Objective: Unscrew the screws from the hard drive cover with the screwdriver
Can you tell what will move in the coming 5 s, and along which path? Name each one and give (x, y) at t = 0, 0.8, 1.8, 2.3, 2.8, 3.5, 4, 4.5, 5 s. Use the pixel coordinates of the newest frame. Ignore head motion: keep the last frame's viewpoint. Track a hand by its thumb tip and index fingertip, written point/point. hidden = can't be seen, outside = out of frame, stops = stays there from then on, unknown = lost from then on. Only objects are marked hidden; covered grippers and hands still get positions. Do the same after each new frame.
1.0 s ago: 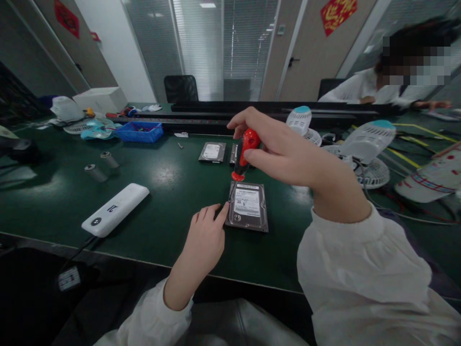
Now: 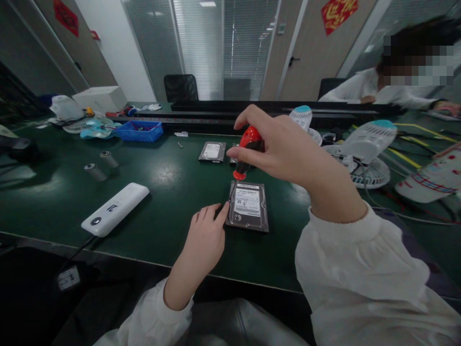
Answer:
right hand: (226, 153)/(233, 133) (234, 157)/(228, 130) (232, 155)/(239, 142) (230, 148)/(252, 147) (249, 139)/(248, 140) (237, 157)/(232, 137) (240, 162)/(230, 138) (240, 146)/(238, 134) (242, 148)/(236, 133)

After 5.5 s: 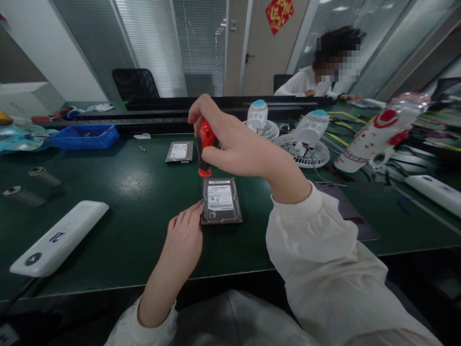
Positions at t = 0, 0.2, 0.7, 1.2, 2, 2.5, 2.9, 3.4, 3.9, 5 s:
right hand: (202, 145)/(190, 129) (188, 143)/(197, 133) (196, 145)/(198, 134) (197, 144)/(194, 132) (189, 147)/(192, 131) (199, 144)/(193, 133) (199, 146)/(193, 132) (200, 142)/(193, 133) (189, 142)/(197, 138) (202, 150)/(193, 134)

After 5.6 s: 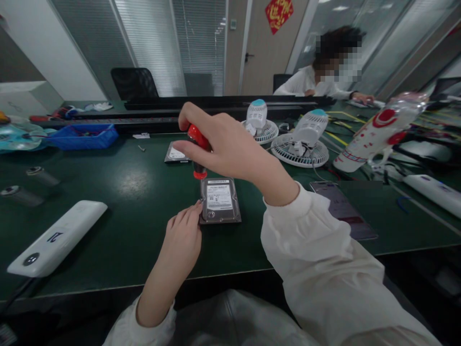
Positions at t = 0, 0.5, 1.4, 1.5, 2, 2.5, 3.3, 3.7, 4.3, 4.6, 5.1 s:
red and black screwdriver: (200, 156) (200, 156) (202, 154) (201, 154) (204, 154) (203, 154) (202, 153) (203, 153) (212, 154) (207, 152) (202, 152)
right hand: (173, 143)/(180, 134) (172, 141)/(186, 139) (185, 134)/(185, 128) (192, 137)/(182, 130) (198, 142)/(190, 134) (193, 145)/(189, 134) (197, 146)/(188, 132) (189, 140)/(198, 138) (187, 122)/(208, 137) (201, 138)/(194, 128) (196, 148)/(189, 134)

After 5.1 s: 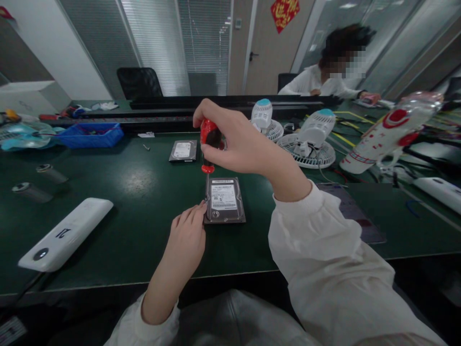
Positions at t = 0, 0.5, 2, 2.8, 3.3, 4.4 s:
right hand: (203, 146)/(196, 133) (197, 135)/(193, 125) (203, 143)/(195, 129) (204, 143)/(194, 130) (202, 145)/(196, 134) (202, 139)/(194, 131)

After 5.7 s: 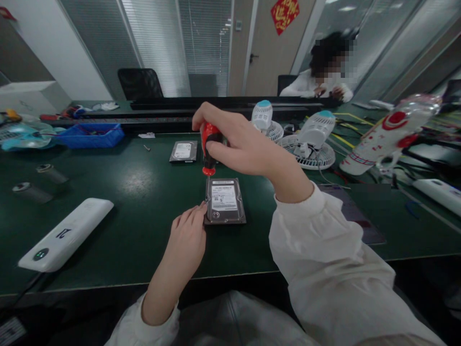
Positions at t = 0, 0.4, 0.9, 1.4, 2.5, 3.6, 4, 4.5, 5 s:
right hand: (206, 142)/(196, 135) (209, 148)/(198, 132) (200, 149)/(198, 134) (191, 146)/(201, 133) (199, 146)/(199, 135) (206, 152)/(195, 130) (202, 152)/(194, 131) (208, 153)/(195, 132) (195, 149)/(196, 134)

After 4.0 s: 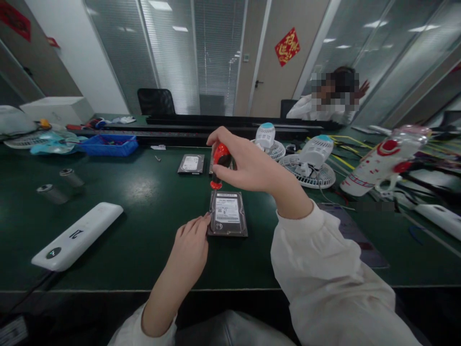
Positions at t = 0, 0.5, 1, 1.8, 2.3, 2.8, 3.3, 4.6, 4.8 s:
red and black screwdriver: (218, 169) (220, 169) (220, 170) (221, 169) (221, 167) (224, 167) (258, 141) (265, 230) (265, 230)
right hand: (212, 167)/(207, 150) (217, 169)/(207, 150) (207, 165)/(208, 152) (209, 161)/(209, 148) (210, 164)/(211, 148) (218, 159)/(218, 153) (254, 130)/(263, 124) (266, 182)/(270, 179) (258, 180)/(263, 176)

